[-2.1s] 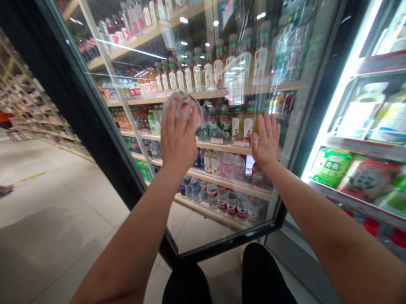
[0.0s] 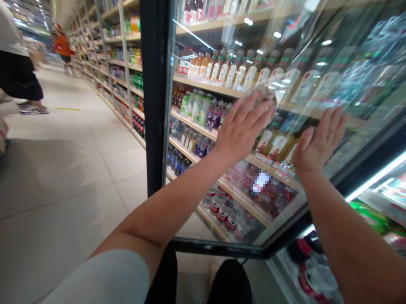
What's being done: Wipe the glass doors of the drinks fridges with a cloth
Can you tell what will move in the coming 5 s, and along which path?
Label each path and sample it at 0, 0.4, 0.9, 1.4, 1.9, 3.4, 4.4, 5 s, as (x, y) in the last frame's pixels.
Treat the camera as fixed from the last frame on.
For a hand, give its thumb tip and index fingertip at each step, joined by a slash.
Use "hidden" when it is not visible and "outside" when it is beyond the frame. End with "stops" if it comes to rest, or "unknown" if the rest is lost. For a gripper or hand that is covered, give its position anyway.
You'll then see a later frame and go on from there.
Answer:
crumpled whitish cloth: (262, 102) (260, 96) (258, 92) (253, 128) (237, 114) (226, 143) (238, 125) (209, 130)
left hand: (254, 133)/(271, 116) (253, 128)/(269, 111) (254, 127)/(272, 108) (240, 135)/(261, 124) (227, 129)/(249, 118) (217, 153)/(235, 143) (228, 146)/(250, 137) (213, 146)/(232, 132)

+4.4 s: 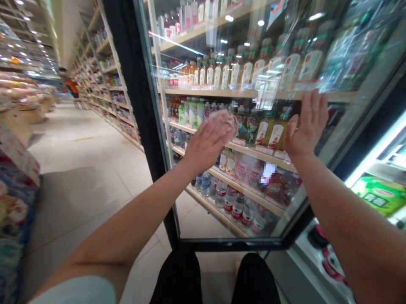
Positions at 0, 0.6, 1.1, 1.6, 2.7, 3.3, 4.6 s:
crumpled whitish cloth: (224, 124) (197, 135) (216, 131) (244, 91) (274, 70) (282, 45) (290, 62)
left hand: (219, 145)/(236, 133) (204, 148)/(217, 132) (224, 149)/(230, 130) (249, 104)/(254, 74) (219, 78)/(224, 32) (220, 81)/(221, 31) (221, 78)/(222, 34)
right hand: (296, 118)/(305, 93) (296, 118)/(305, 92) (294, 119)/(305, 94) (239, 124)/(240, 98) (268, 84)/(278, 55) (278, 68)/(282, 35) (283, 87)/(285, 57)

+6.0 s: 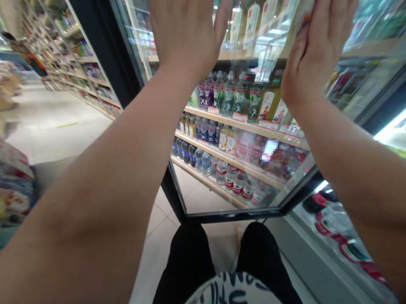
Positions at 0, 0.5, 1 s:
crumpled whitish cloth: (307, 12) (268, 15) (254, 8)
left hand: outside (223, 6)/outside (218, 9)/outside
right hand: (308, 16)/outside (276, 18)/outside (263, 13)/outside

